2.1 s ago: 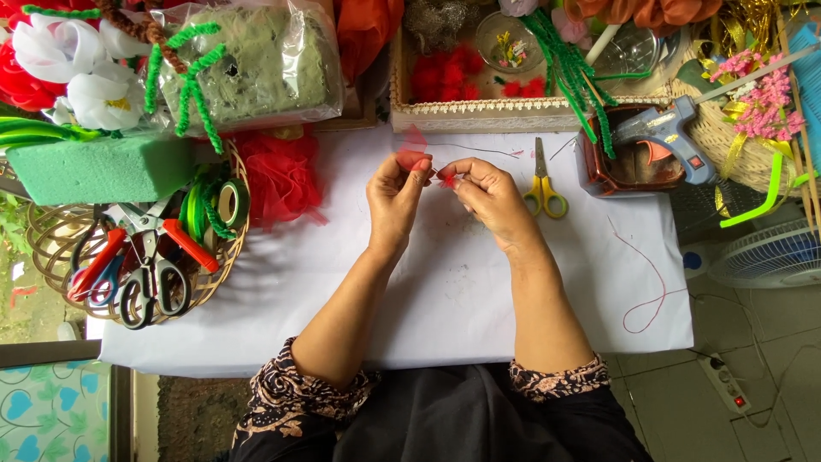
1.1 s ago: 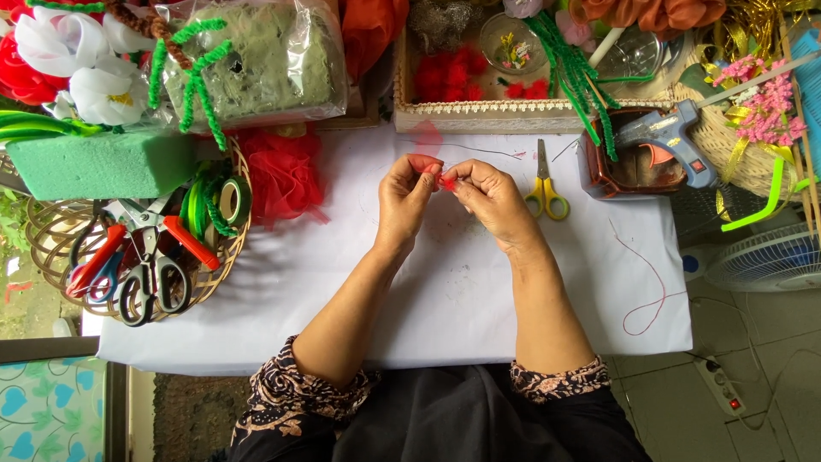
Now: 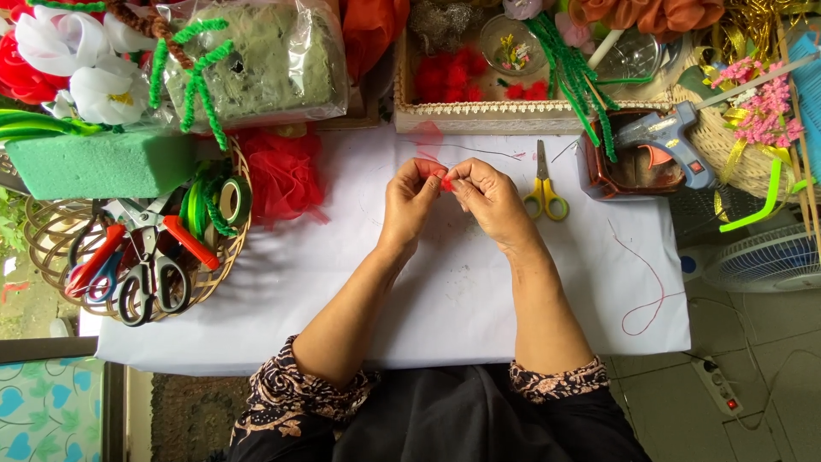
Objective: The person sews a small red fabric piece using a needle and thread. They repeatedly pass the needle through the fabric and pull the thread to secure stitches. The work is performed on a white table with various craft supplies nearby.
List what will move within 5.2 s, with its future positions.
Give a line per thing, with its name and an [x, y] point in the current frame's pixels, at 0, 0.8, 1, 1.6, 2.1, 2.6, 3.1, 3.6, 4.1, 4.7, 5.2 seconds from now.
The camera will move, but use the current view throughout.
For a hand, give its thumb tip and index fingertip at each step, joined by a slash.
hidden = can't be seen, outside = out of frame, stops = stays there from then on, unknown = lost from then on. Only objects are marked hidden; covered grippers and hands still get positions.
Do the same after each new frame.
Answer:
left hand: [445, 169]/[446, 170] [440, 165]/[437, 161] [456, 176]/[452, 172] [407, 148]/[411, 152] [428, 162]/[426, 152] [440, 166]/[437, 161] [428, 157]/[424, 154] [424, 156]/[423, 156] [450, 174]/[445, 172] [433, 160]/[431, 160] [438, 162]/[436, 161]

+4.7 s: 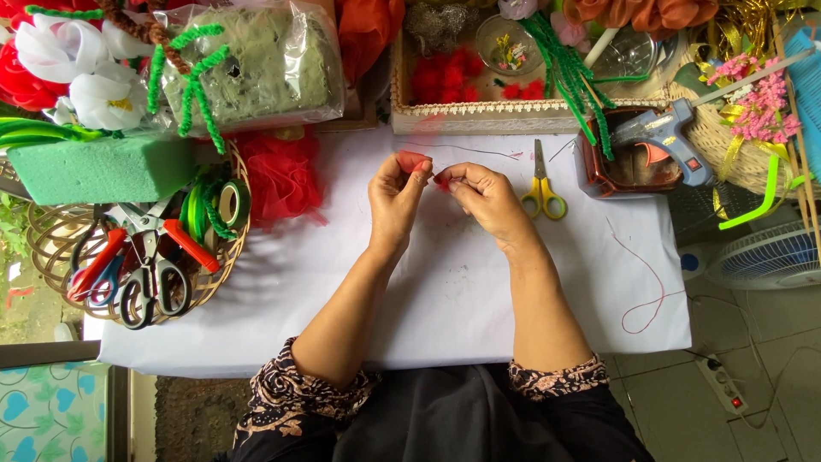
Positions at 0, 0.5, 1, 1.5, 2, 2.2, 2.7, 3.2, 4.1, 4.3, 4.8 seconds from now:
left hand: [430, 161]/[428, 161] [435, 163]/[433, 161] [429, 160]/[426, 158] [454, 174]/[448, 171] [438, 164]/[433, 161] [432, 163]/[427, 159] [427, 162]/[424, 158] [433, 162]/[432, 161] [436, 165]/[434, 164] [429, 161]/[426, 162] [428, 160]/[428, 162]

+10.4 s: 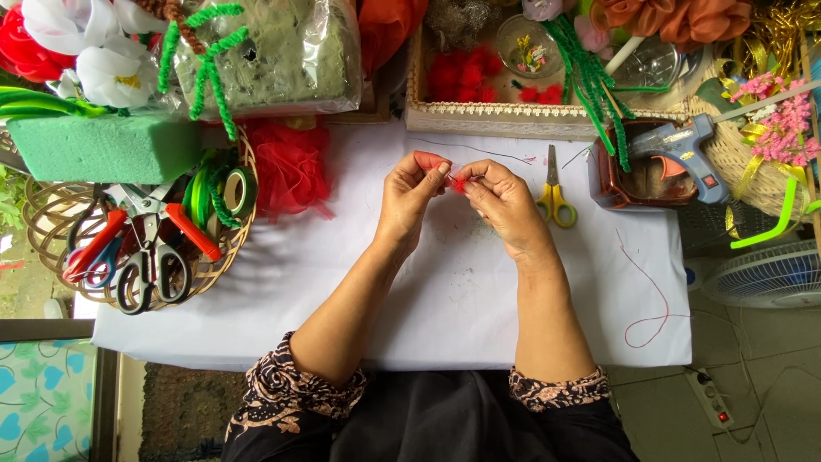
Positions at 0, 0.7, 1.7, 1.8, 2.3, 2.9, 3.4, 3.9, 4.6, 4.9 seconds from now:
left hand: [449, 164]/[447, 163] [444, 161]/[444, 158] [466, 174]/[461, 178] [451, 166]/[454, 165] [439, 157]/[441, 152] [443, 164]/[443, 160] [445, 165]/[444, 159] [451, 164]/[448, 160] [460, 170]/[459, 166] [457, 168]/[461, 162]

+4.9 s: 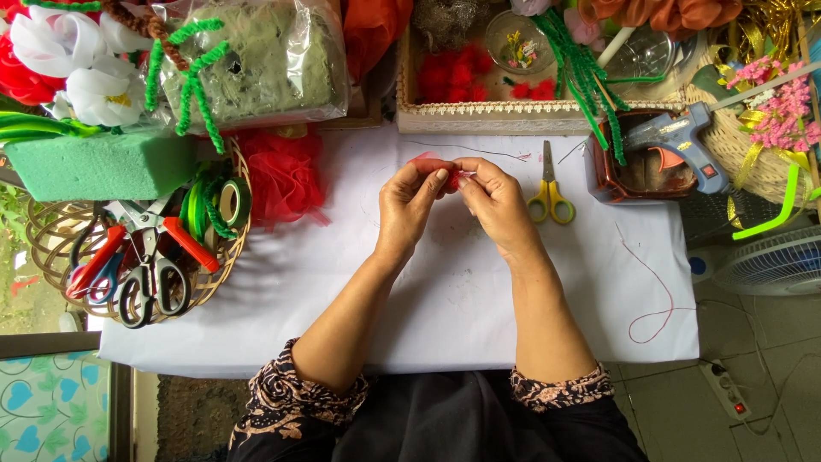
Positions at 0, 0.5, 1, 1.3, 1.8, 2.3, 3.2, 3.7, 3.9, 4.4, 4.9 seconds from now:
left hand: [448, 169]/[451, 163] [435, 162]/[445, 163] [433, 164]/[435, 166] [435, 162]/[435, 164] [417, 151]/[436, 157] [434, 163]/[438, 161] [432, 162]/[439, 164] [422, 155]/[442, 162] [435, 165]/[442, 168] [436, 163]/[441, 161] [444, 169]/[444, 165]
right hand: [458, 181]/[447, 164] [458, 182]/[445, 169] [458, 189]/[446, 178] [456, 189]/[444, 178] [460, 189]/[449, 175] [461, 187]/[449, 171] [459, 191]/[447, 178] [461, 189]/[450, 178] [459, 191]/[450, 180] [460, 186]/[452, 179] [458, 181]/[451, 174]

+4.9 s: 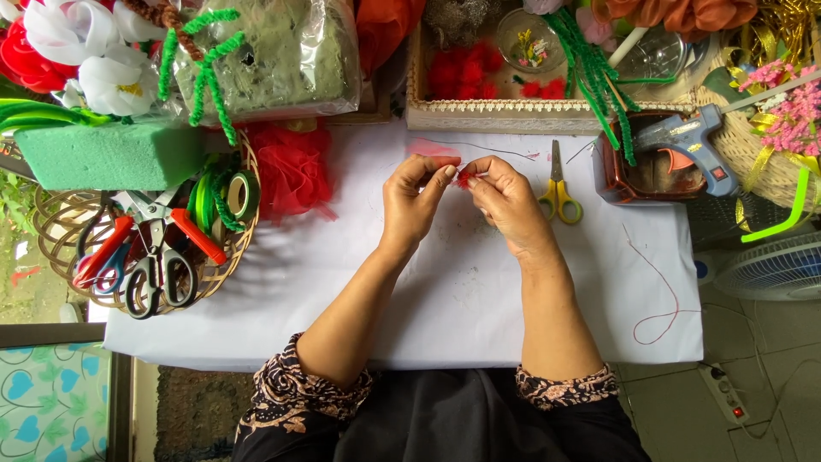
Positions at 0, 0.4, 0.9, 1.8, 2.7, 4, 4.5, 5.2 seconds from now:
left hand: [454, 166]/[454, 162] [458, 170]/[459, 164] [454, 166]/[454, 166] [449, 165]/[445, 159] [444, 160]/[445, 157] [444, 163]/[444, 153] [460, 166]/[458, 160] [424, 148]/[447, 154]

